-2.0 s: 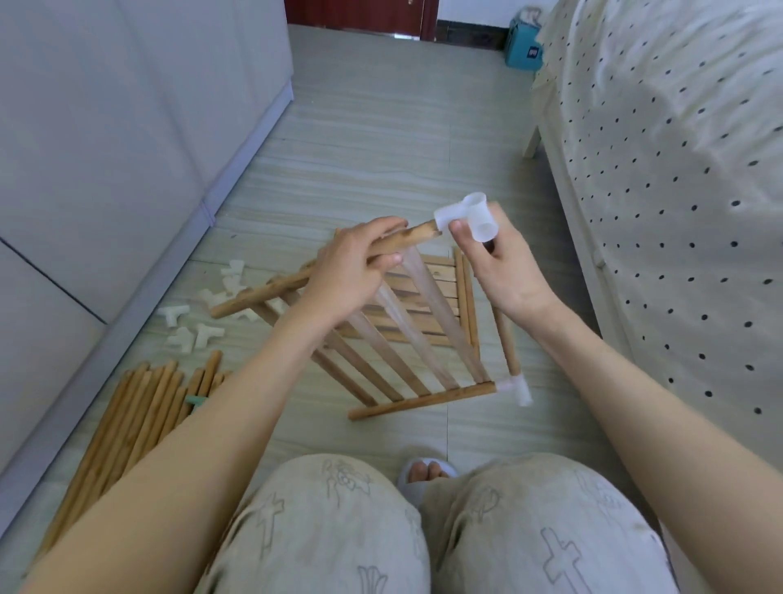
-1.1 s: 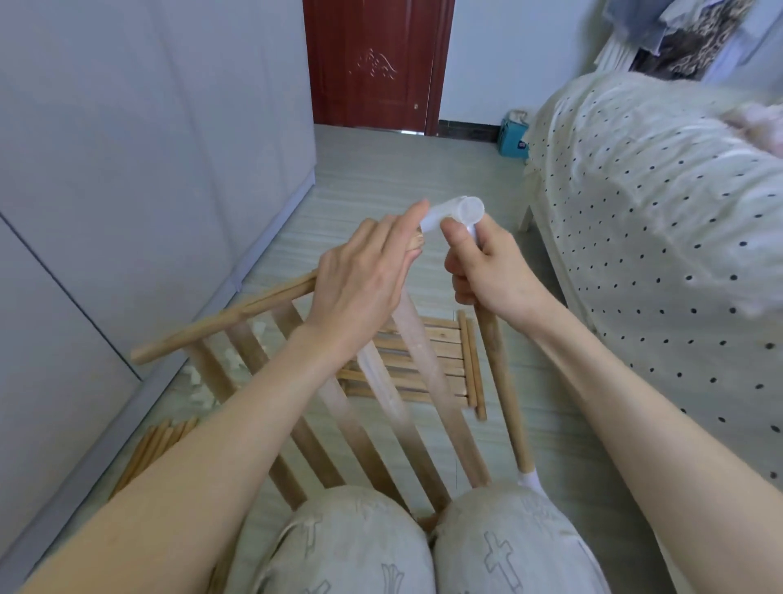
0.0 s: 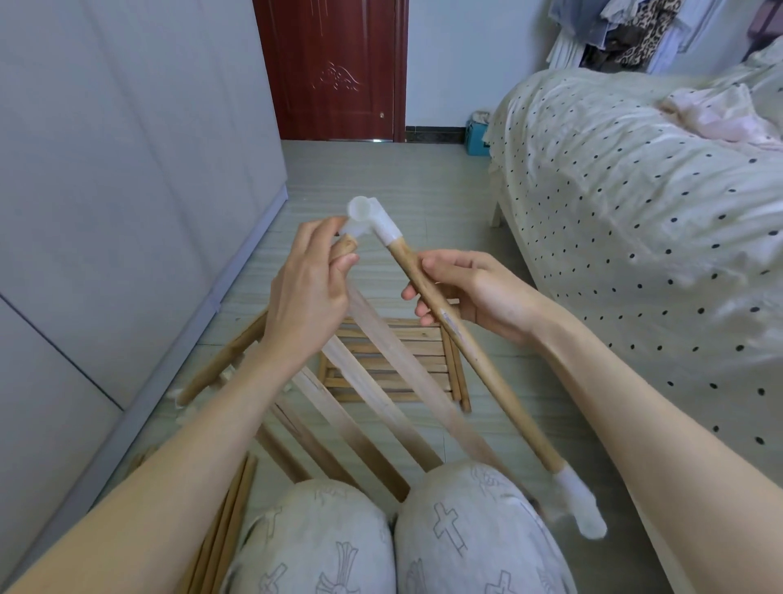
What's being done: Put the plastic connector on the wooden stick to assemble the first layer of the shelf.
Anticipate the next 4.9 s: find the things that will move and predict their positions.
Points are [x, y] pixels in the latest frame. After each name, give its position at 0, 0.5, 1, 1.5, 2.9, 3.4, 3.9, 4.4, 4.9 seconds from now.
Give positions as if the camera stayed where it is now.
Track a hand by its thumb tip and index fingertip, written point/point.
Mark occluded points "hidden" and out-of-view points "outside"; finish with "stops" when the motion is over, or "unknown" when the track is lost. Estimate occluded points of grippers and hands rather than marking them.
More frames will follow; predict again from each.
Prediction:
slatted wooden shelf panel: [349, 398] [393, 366] [404, 363] [393, 365] [357, 383] [342, 383] [329, 381] [318, 379] [316, 379]
round wooden stick: [475, 355] [368, 232] [377, 237] [382, 273] [452, 387] [443, 396] [438, 393] [432, 389] [427, 390]
white plastic three-way connector: [368, 217] [216, 244] [219, 253] [236, 266] [460, 345] [457, 353] [445, 351] [447, 358] [437, 358]
white plastic three-way connector: [579, 502] [527, 230] [544, 233] [537, 292] [435, 423] [418, 423] [410, 413] stops
left hand: [345, 247]/[342, 219] [231, 275]/[213, 263] [238, 277]/[216, 266] [253, 288]/[248, 273] [457, 357]/[447, 340] [454, 364]/[438, 355] [446, 361]/[431, 354] [430, 359]/[420, 352] [427, 356]/[418, 350]
right hand: [419, 265]/[397, 272] [559, 216]/[522, 253] [554, 229]/[520, 253] [550, 262]/[509, 280] [467, 318]/[465, 351] [471, 330]/[465, 348] [459, 326]/[454, 344] [462, 334]/[455, 356] [460, 333]/[449, 347]

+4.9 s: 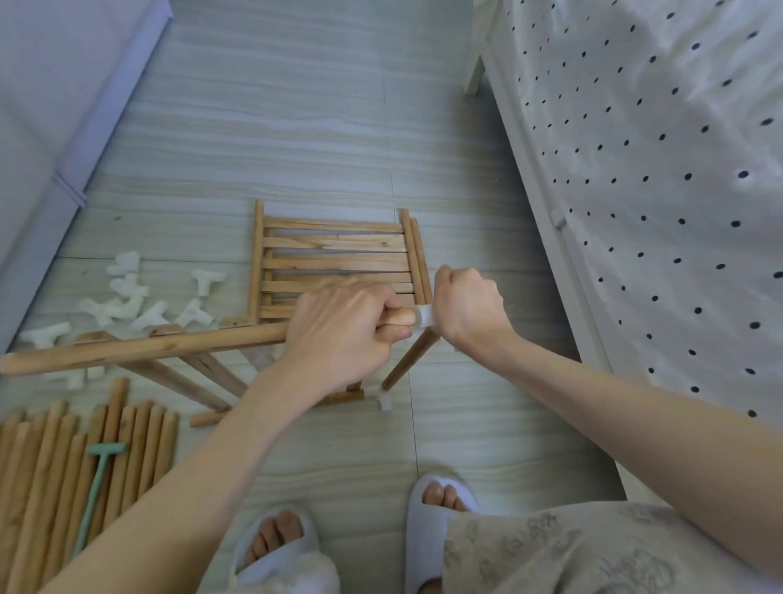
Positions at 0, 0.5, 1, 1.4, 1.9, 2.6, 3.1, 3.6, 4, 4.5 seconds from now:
slatted wooden shelf panel: [239, 361] [256, 367] [250, 398] [209, 397] [231, 382] [373, 358] [319, 346] [316, 372] [322, 387] [336, 388]
round wooden stick: [410, 359] [406, 365] [396, 383] [393, 385] [401, 328] [446, 270] [338, 263] [322, 290] [323, 295] [323, 296]
white plastic three-way connector: [426, 316] [435, 338] [424, 362] [422, 375] [405, 279] [272, 256] [196, 363] [218, 340] stops
white plastic three-way connector: [380, 397] [379, 400] [378, 409] [372, 402] [404, 366] [574, 292] [414, 265] [385, 285] [394, 290] [406, 294]
left hand: [414, 317]/[398, 304] [433, 316]/[387, 346] [415, 343]/[382, 369] [419, 359]/[387, 374] [383, 261]/[360, 315] [253, 217]/[285, 232] [184, 348]/[200, 350] [189, 299]/[206, 300] [241, 297]/[252, 305] [263, 286]/[261, 286]
right hand: [458, 276]/[443, 298] [438, 294]/[426, 316] [424, 328]/[409, 344] [424, 333]/[413, 352] [413, 266]/[381, 287] [287, 266]/[300, 250] [224, 267]/[254, 269] [228, 303]/[253, 297] [260, 311]/[253, 290] [410, 312]/[419, 316]

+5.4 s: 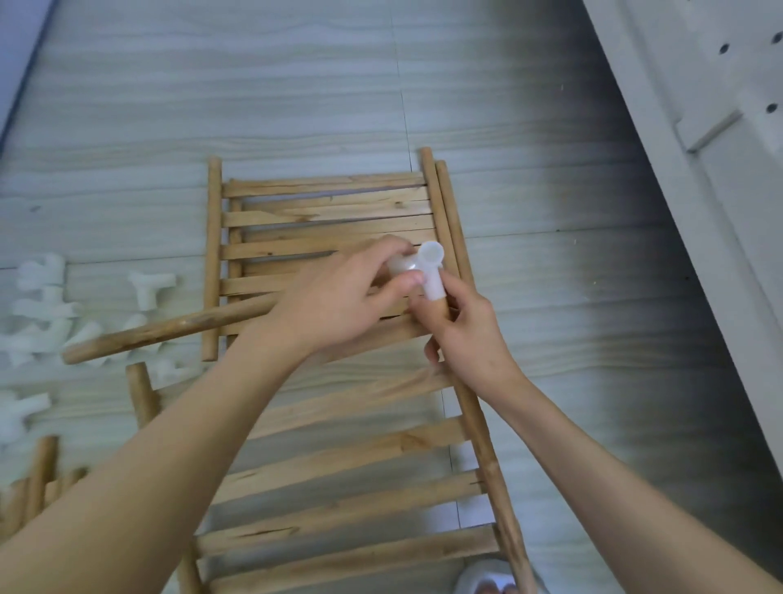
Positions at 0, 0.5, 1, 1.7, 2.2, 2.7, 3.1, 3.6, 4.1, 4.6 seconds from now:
slatted wooden shelf panel: [343, 459] [331, 467] [315, 471] [310, 480] [305, 467] [316, 471] [302, 464] [308, 471] [324, 481] [326, 469]
round wooden stick: [232, 312] [227, 320] [207, 334] [209, 350] [199, 345] [215, 355] [243, 357] [225, 357] [246, 341] [264, 329]
white plastic three-way connector: [423, 265] [410, 274] [433, 282] [460, 317] [459, 288] [459, 280] [460, 283] [437, 278] [456, 293] [436, 293]
left hand: [423, 269]/[413, 255] [387, 262]/[407, 268] [390, 307]/[380, 294] [409, 336]/[383, 330] [445, 307]/[390, 305] [456, 293]/[402, 309] [445, 324]/[374, 333] [386, 301]/[363, 319] [390, 333]/[337, 345] [358, 308]/[337, 300]
right hand: [412, 292]/[403, 282] [410, 310]/[417, 330] [433, 293]/[414, 298] [463, 296]/[436, 325] [468, 247]/[418, 285] [475, 260]/[433, 277] [472, 259]/[436, 281] [452, 258]/[435, 280] [460, 273]/[453, 292] [437, 269]/[421, 279]

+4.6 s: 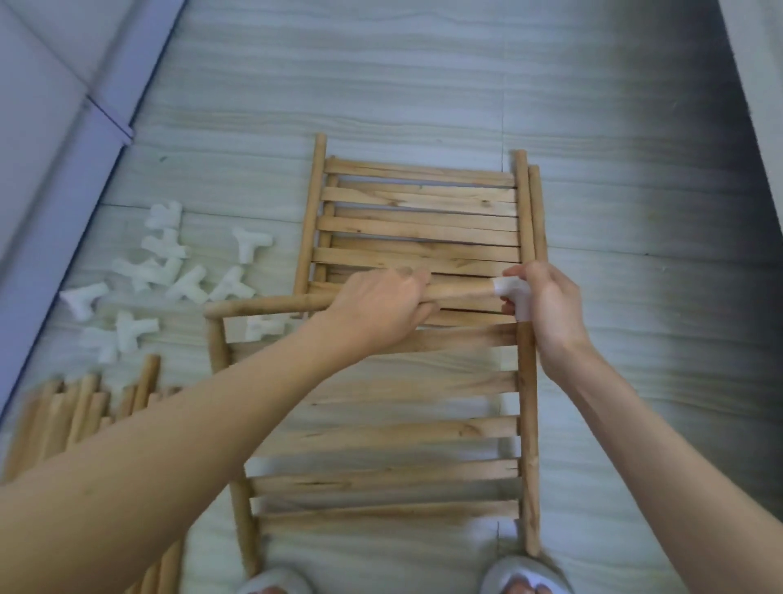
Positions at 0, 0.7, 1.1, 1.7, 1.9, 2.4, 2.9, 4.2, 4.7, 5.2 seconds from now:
slatted wooden shelf panel: [385, 435] [357, 425] [361, 420] [319, 454] [326, 492] outside outside outside outside outside
round wooden stick: [349, 299] [358, 298] [353, 297] [329, 312] [342, 343] [379, 497] [399, 538] hidden outside outside
white plastic three-way connector: [514, 293] [457, 290] [455, 290] [471, 315] [535, 362] outside outside hidden outside outside
white plastic three-way connector: [188, 284] [188, 284] [184, 282] [162, 307] [137, 335] [67, 424] [71, 517] hidden outside [683, 490]
left hand: [438, 294]/[417, 283] [240, 312]/[260, 280] [183, 320]/[197, 281] [158, 317]/[165, 292] [133, 346]/[135, 310] [58, 448]/[51, 393] [45, 548]/outside unknown
right hand: [519, 270]/[501, 277] [295, 311]/[309, 291] [286, 308]/[309, 300] [240, 334]/[288, 329] [236, 363]/[277, 362] [192, 522]/[261, 449] [177, 547]/[264, 462] unknown

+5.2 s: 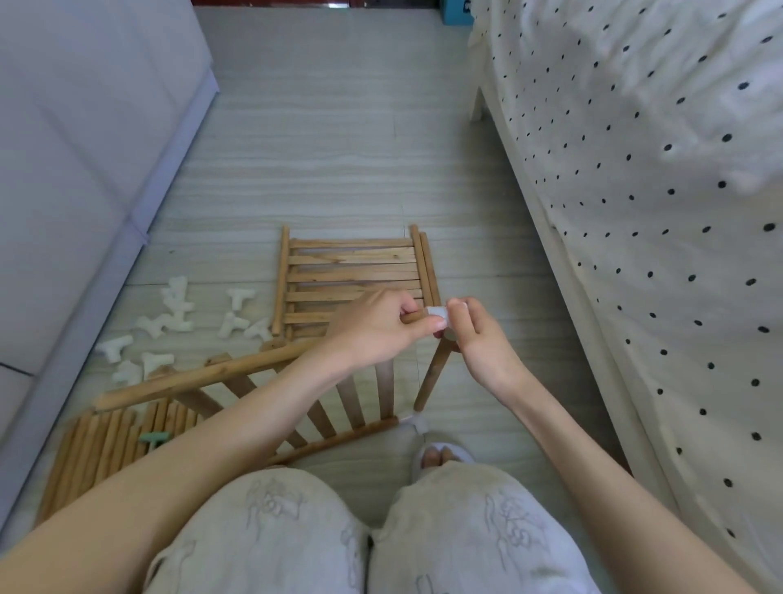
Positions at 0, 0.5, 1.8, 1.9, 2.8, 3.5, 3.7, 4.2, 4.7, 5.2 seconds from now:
slatted wooden shelf panel: [300, 398] [293, 405] [253, 413] [252, 415] [284, 412] [272, 330] [343, 297] [373, 356] [355, 380] [354, 380]
round wooden stick: [432, 374] [421, 380] [398, 395] [398, 396] [394, 406] [344, 198] [302, 106] [228, 340] [237, 407] [240, 403]
white plastic three-way connector: [412, 420] [400, 428] [370, 439] [370, 440] [368, 444] [351, 216] [344, 135] [219, 418] [255, 426] [251, 430]
white plastic three-way connector: [439, 317] [431, 326] [410, 346] [410, 347] [405, 366] [306, 139] [257, 56] [259, 241] [233, 371] [256, 354]
left hand: [448, 313]/[420, 327] [436, 331]/[418, 334] [397, 317]/[384, 361] [401, 325]/[379, 368] [408, 346]/[371, 386] [281, 150]/[292, 191] [252, 88]/[292, 130] [190, 241]/[219, 272] [234, 300]/[230, 334] [220, 305]/[230, 330]
right hand: [449, 297]/[437, 315] [431, 310]/[421, 325] [416, 323]/[410, 332] [416, 324]/[408, 333] [415, 322]/[414, 357] [351, 232]/[342, 258] [253, 194]/[281, 199] [356, 282]/[341, 284] [269, 382]/[294, 369] [279, 358]/[290, 359]

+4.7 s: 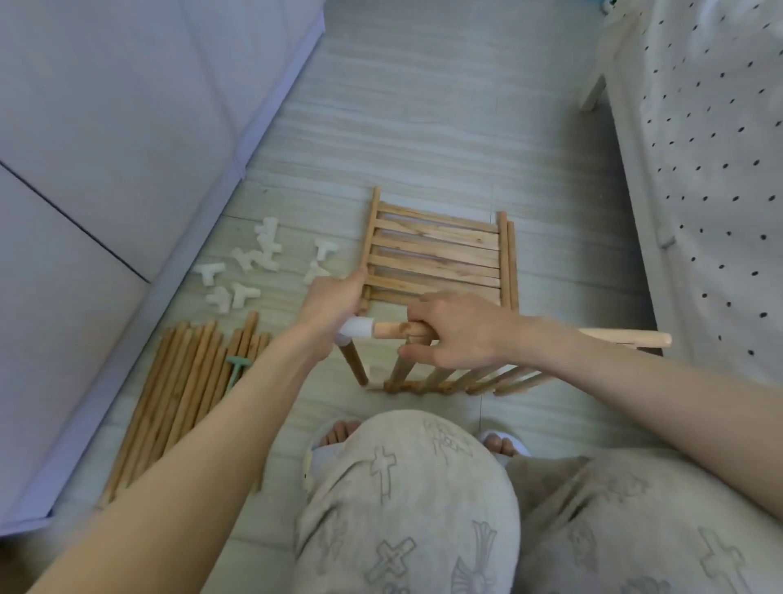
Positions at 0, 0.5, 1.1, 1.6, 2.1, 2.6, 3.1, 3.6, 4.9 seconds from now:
slatted wooden shelf panel: [477, 365] [471, 363] [484, 368] [496, 374] [492, 377] [516, 374] [513, 378] [512, 347] outside
round wooden stick: [354, 361] [352, 358] [363, 375] [372, 375] [377, 377] [378, 361] [381, 360] [377, 350] [307, 35]
white plastic three-way connector: [373, 383] [363, 385] hidden hidden hidden [393, 378] [393, 385] [379, 391] hidden
white plastic three-way connector: [355, 328] [373, 317] hidden hidden hidden [384, 334] [384, 319] [392, 291] hidden
left hand: [364, 262]/[360, 294] [349, 263]/[355, 289] [356, 271]/[372, 301] [362, 268]/[378, 300] [374, 267]/[386, 302] [390, 262]/[391, 295] [412, 315]/[404, 333] [424, 277]/[403, 265] unknown
right hand: [395, 347]/[419, 341] [400, 326]/[411, 329] [411, 338]/[419, 340] [417, 345]/[423, 349] [423, 348]/[431, 353] [417, 343]/[436, 342] [420, 346]/[426, 349] [431, 308]/[435, 299] unknown

